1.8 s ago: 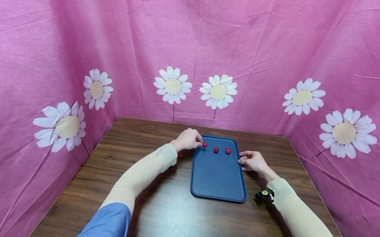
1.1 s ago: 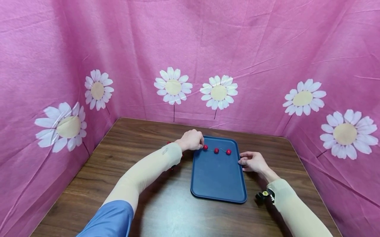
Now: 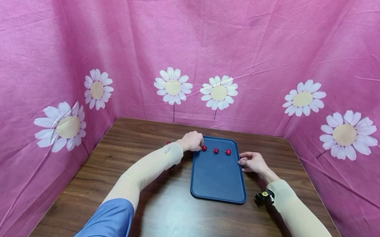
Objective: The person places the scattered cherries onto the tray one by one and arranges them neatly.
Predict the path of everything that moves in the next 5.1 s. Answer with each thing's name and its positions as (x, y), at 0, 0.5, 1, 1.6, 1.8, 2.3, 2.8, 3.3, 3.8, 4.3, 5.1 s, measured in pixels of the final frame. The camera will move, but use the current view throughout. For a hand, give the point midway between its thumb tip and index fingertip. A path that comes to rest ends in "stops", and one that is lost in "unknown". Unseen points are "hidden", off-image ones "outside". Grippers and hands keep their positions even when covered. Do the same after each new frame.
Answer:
left hand: (205, 149) (206, 145) (205, 141) (194, 140) (188, 137) (174, 139) (167, 145) (169, 146) (168, 146) (169, 146) (176, 142)

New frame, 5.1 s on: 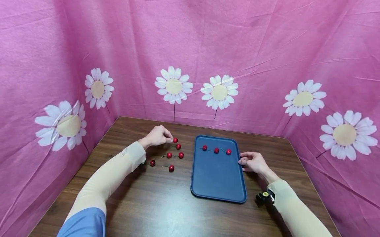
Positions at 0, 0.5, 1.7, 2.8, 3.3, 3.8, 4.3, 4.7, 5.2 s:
red cherry: (175, 140) (185, 140) (211, 145) (228, 158) (231, 162) (230, 166) stops
left hand: (176, 142) (186, 142) (213, 147) (230, 159) (234, 164) stops

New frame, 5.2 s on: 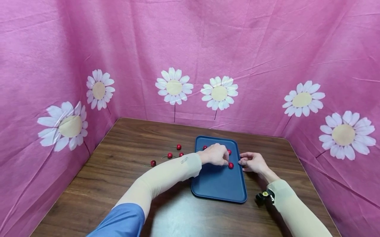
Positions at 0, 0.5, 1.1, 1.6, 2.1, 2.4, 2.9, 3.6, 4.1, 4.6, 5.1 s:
red cherry: (170, 155) (170, 155) (170, 155) (170, 155) (170, 155) (170, 155) (170, 155) (170, 156) (169, 155) (172, 153) (180, 150)
left hand: (233, 165) (230, 156) (213, 150) (197, 148) (180, 148) (173, 152) (169, 158) (170, 158) (169, 158) (171, 155) (180, 152)

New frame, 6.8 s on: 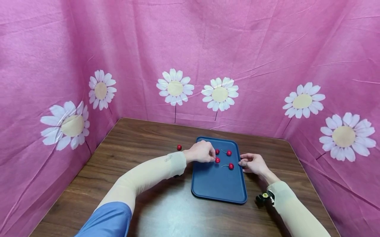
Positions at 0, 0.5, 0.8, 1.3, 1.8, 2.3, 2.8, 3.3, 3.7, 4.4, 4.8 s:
left hand: (219, 162) (220, 164) (219, 166) (219, 167) (219, 161) (210, 156) (197, 155) (181, 156) (168, 158) (152, 167) (153, 166)

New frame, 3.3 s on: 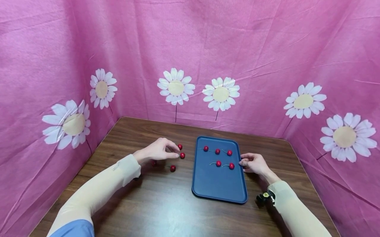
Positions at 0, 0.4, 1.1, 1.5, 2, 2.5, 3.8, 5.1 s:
dark red cherry: (154, 163) (154, 163) (154, 163) (155, 162) (155, 161) (157, 160) (189, 150) (208, 162)
left hand: (182, 156) (168, 158) (153, 167) (154, 166) (155, 165) (156, 163) (190, 153) (210, 164)

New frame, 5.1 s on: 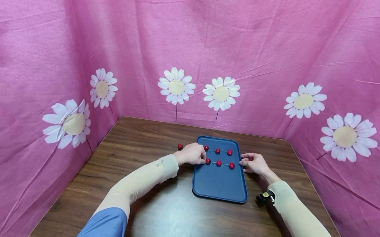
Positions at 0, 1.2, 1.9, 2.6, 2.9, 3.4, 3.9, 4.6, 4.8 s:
red cherry: (183, 155) (183, 155) (183, 155) (183, 155) (183, 155) (183, 154) (184, 154) (198, 155) (205, 156)
left hand: (210, 164) (205, 157) (192, 154) (182, 156) (182, 157) (182, 157) (183, 156) (197, 157) (204, 158)

